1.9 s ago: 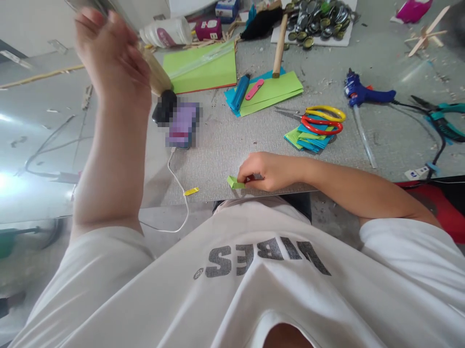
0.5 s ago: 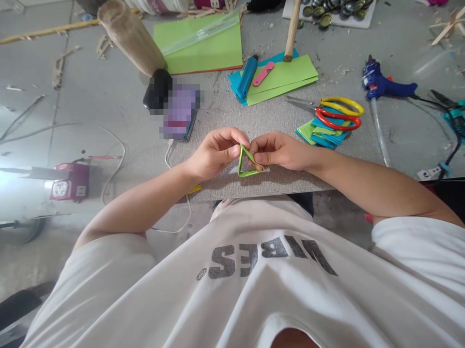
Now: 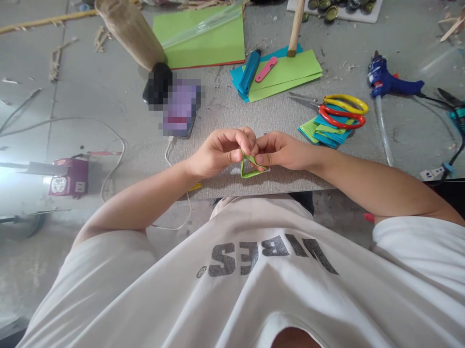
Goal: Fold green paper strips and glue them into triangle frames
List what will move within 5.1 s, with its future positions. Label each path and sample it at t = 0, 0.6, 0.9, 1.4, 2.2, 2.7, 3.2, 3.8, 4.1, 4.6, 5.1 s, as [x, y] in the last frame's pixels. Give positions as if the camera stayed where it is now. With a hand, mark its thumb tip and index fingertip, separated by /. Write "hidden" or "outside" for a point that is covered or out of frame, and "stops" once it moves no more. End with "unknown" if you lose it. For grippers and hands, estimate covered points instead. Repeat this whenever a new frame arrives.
green paper triangle frame: [250, 167] [250, 167] [250, 168] [250, 167] [248, 148] [248, 149] [249, 145] [249, 145] [242, 131] [254, 136] [261, 144]
left hand: [253, 158]/[240, 158] [253, 154]/[241, 154] [256, 159]/[241, 161] [251, 151]/[241, 149] [245, 140]/[236, 137] [244, 134]/[232, 140] [186, 99]/[209, 122] [253, 142]/[241, 134] [234, 119]/[226, 116] [239, 110]/[228, 129] [248, 145]/[237, 141]
right hand: [252, 163]/[257, 168] [252, 164]/[259, 169] [252, 167]/[256, 171] [252, 166]/[258, 169] [251, 150]/[254, 153] [244, 152]/[254, 153] [245, 147]/[255, 149] [255, 142]/[255, 149] [260, 113]/[255, 136] [261, 113]/[269, 132] [265, 120]/[269, 136]

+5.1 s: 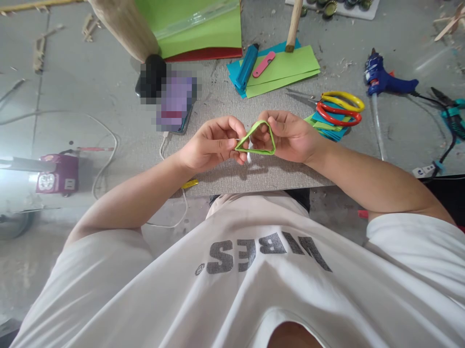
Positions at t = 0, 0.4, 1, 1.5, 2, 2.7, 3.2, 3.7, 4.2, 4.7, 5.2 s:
green paper triangle frame: [258, 140] [250, 151] [237, 147] [242, 145] [243, 152] [242, 151] [242, 151] [241, 150] [240, 149] [239, 147] [227, 116]
left hand: [245, 140]/[234, 137] [258, 138]/[241, 149] [222, 91]/[239, 135] [245, 156]/[249, 132] [228, 150]/[237, 150] [231, 150]/[233, 150] [234, 151]/[233, 150] [232, 147]/[232, 150] [232, 146]/[231, 150] [235, 150]/[236, 147] [228, 122]/[236, 114]
right hand: [263, 116]/[266, 132] [252, 133]/[257, 145] [249, 147]/[251, 148] [239, 158]/[250, 151] [253, 154]/[250, 160] [249, 154]/[248, 158] [249, 153]/[248, 158] [248, 153]/[250, 156] [245, 151]/[247, 155] [265, 111]/[264, 112] [310, 75]/[291, 60]

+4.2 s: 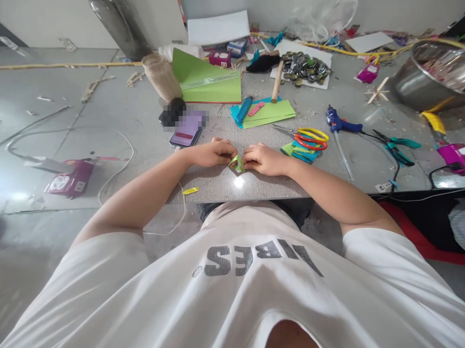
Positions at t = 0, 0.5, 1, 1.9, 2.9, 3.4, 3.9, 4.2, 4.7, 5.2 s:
green paper triangle frame: [237, 163] [236, 161] [228, 139] [220, 139] [222, 139] [222, 139] [232, 144] [238, 147] [247, 151] [273, 136]
green paper strip: [268, 112] [268, 112] [269, 112] [272, 112] [272, 100] [272, 85] [228, 175] [246, 158] [221, 139] [221, 139]
left hand: [231, 163]/[229, 167] [232, 166]/[234, 164] [228, 145]/[234, 140] [218, 147]/[228, 139] [214, 144]/[223, 127] [213, 132]/[215, 124] [252, 184]/[254, 153] [232, 134]/[246, 133] [213, 133]/[213, 128] [213, 133]/[211, 128]
right hand: [241, 167]/[242, 171] [257, 137]/[256, 138] [290, 117]/[276, 108] [285, 112]/[286, 97] unknown

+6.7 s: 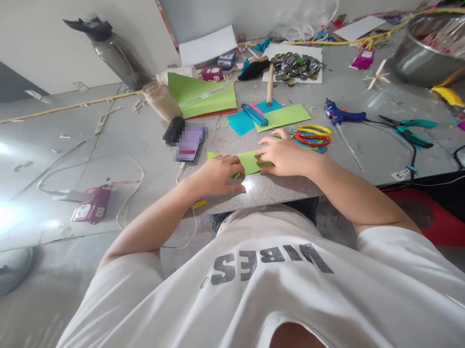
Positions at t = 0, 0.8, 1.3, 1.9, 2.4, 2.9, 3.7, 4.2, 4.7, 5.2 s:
green paper strip: [243, 162] [253, 189] [256, 189] [258, 190] [256, 189] [258, 193] [259, 188] stops
left hand: [241, 185]/[241, 178] [244, 202]/[244, 203] [243, 198]/[241, 203] [235, 196]/[231, 205] [233, 197]/[228, 206] [240, 208]/[233, 214] [235, 198]/[231, 205] [233, 199]/[230, 203] [233, 199]/[231, 200] [227, 201]/[238, 197]
right hand: [260, 167]/[262, 171] [276, 192]/[273, 198] [278, 192]/[280, 201] [278, 189]/[284, 199] [278, 190]/[288, 199] [284, 206]/[290, 203] [285, 189]/[291, 196] [284, 189]/[292, 197] [253, 211]/[240, 207] [252, 212]/[238, 205]

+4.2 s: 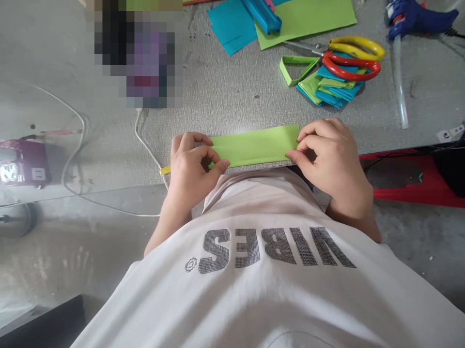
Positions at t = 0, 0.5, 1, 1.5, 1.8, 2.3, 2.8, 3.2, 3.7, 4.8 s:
left hand: [221, 159]/[216, 165] [220, 159]/[217, 161] [212, 163]/[226, 158] [225, 165]/[221, 169] [222, 165]/[218, 172] [239, 176]/[245, 160] [251, 181]/[252, 157] [254, 181]/[250, 153] [254, 176]/[262, 153] [255, 175]/[267, 152]
right hand: [287, 149]/[296, 159] [245, 176]/[229, 170] [243, 176]/[226, 168] [242, 176]/[228, 166] [244, 172]/[235, 158] [250, 170]/[242, 152] [280, 151]/[284, 159] [282, 149]/[286, 158] [277, 148]/[289, 158] [294, 150]/[298, 156]

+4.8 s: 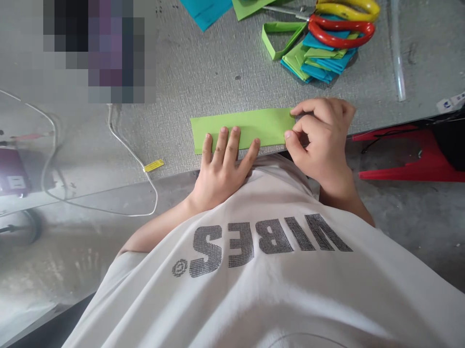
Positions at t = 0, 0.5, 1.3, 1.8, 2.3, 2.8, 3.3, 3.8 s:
left hand: [246, 166]/[256, 140] [247, 166]/[256, 140] [249, 168]/[265, 144] [235, 166]/[237, 144] [210, 166]/[215, 165] [206, 156]/[209, 162] [205, 153]/[208, 156] [203, 149]/[208, 153]
right hand: [284, 135]/[289, 142] [288, 136]/[293, 143] [270, 158]/[261, 149] [281, 157]/[287, 149] [274, 151]/[276, 150] [277, 147]/[274, 153] [280, 139]/[282, 146] [275, 134]/[282, 141]

